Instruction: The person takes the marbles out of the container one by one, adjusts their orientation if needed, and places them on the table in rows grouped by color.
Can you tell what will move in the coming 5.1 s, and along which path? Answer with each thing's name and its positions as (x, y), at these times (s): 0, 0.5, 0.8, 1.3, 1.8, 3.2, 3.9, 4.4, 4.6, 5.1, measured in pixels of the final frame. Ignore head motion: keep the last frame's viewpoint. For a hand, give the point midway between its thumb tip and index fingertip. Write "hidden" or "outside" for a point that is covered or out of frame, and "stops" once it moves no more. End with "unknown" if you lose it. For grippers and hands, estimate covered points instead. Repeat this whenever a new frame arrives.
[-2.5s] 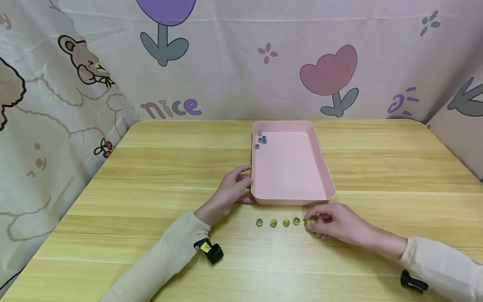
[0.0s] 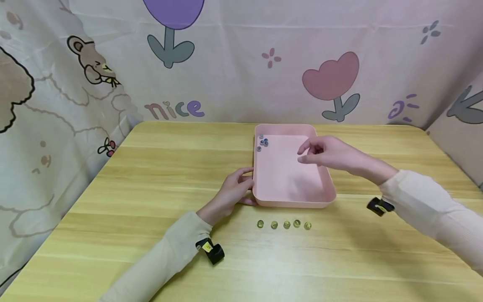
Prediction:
blue glass marble: (259, 149) (259, 149) (259, 149) (259, 149) (260, 149) (259, 149) (266, 137) (270, 127) (271, 127) (275, 142)
right hand: (296, 158) (276, 134) (268, 134) (259, 141) (256, 147) (254, 149) (262, 136) (267, 129) (268, 129) (271, 145)

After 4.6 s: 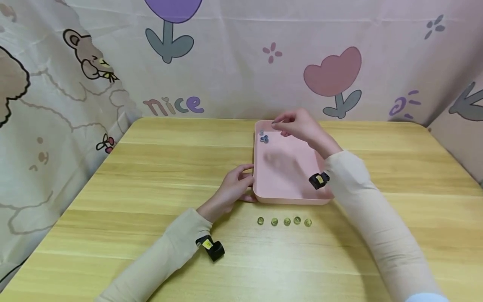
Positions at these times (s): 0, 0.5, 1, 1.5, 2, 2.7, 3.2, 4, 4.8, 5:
blue glass marble: (272, 124) (276, 140) (289, 143) (297, 155) (292, 169) (279, 210) (270, 233) (262, 238) stops
right hand: (269, 125) (272, 142) (285, 145) (293, 158) (287, 174) (275, 217) (265, 241) (254, 245) stops

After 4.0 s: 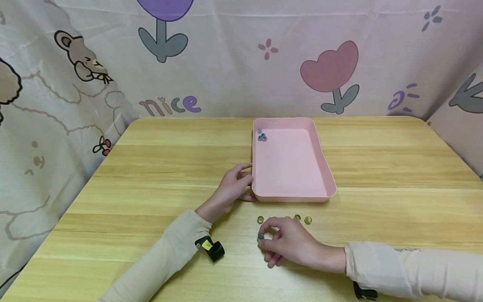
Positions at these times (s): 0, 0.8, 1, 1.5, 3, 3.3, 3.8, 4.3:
right hand: (254, 245) (253, 243) (253, 244) (254, 246) (272, 206) (274, 170) (269, 137) (264, 131)

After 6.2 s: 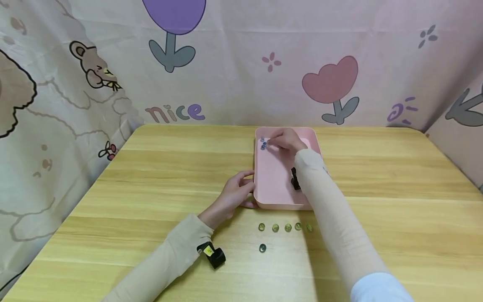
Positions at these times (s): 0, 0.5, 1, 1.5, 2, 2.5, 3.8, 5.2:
blue glass marble: (267, 143) (265, 133) (266, 128) (273, 127) (276, 142) (277, 149) (283, 208) (276, 246)
right hand: (264, 142) (261, 134) (263, 129) (269, 130) (272, 143) (273, 151) (278, 214) (269, 251)

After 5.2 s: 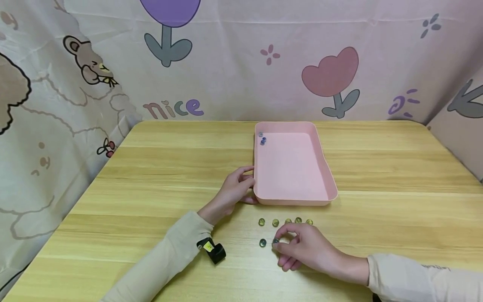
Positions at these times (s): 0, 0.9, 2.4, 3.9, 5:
right hand: (269, 247) (270, 250) (271, 249) (279, 153) (267, 130)

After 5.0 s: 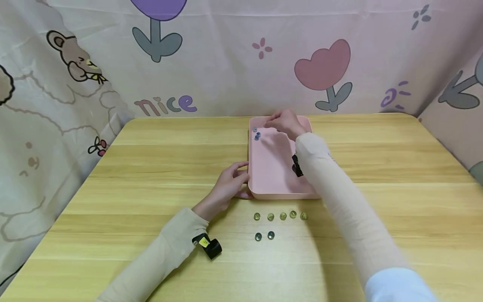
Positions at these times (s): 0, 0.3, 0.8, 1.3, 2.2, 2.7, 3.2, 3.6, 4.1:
blue glass marble: (257, 138) (257, 138) (257, 138) (257, 138) (252, 136) (252, 136) (252, 127) (254, 119) (257, 121)
right hand: (261, 125) (261, 129) (257, 133) (257, 136) (250, 137) (249, 139) (249, 129) (250, 120) (253, 122)

